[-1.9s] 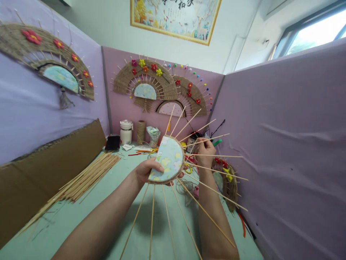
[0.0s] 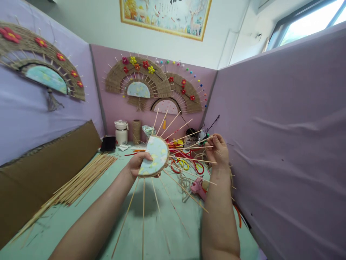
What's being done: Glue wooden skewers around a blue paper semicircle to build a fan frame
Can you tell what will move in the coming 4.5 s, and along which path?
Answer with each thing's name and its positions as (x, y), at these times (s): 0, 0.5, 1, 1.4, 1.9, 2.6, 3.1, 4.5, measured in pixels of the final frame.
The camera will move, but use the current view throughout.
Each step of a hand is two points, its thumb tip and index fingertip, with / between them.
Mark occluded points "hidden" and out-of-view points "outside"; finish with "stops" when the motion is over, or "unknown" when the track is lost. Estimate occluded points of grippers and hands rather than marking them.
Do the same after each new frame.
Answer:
blue paper semicircle with wooden skewers: (155, 157) (172, 176) (161, 169) (136, 181) (134, 198) (140, 195) (137, 192) (142, 206)
jute twine strand: (194, 150) (186, 151) (174, 149) (163, 158) (161, 165) (170, 166) (176, 166) (157, 164)
left hand: (151, 160)/(167, 154) (165, 179)/(189, 171) (156, 157)/(169, 160) (136, 170)/(157, 166) (134, 188)/(158, 177) (139, 193)/(155, 174) (137, 188)/(153, 172) (144, 182)/(159, 180)
right hand: (213, 137)/(215, 136) (174, 138)/(176, 138) (170, 142)/(170, 142) (163, 145)/(163, 145) (159, 146)/(160, 145) (167, 143)/(169, 142) (187, 146)/(187, 140) (156, 150)/(158, 149)

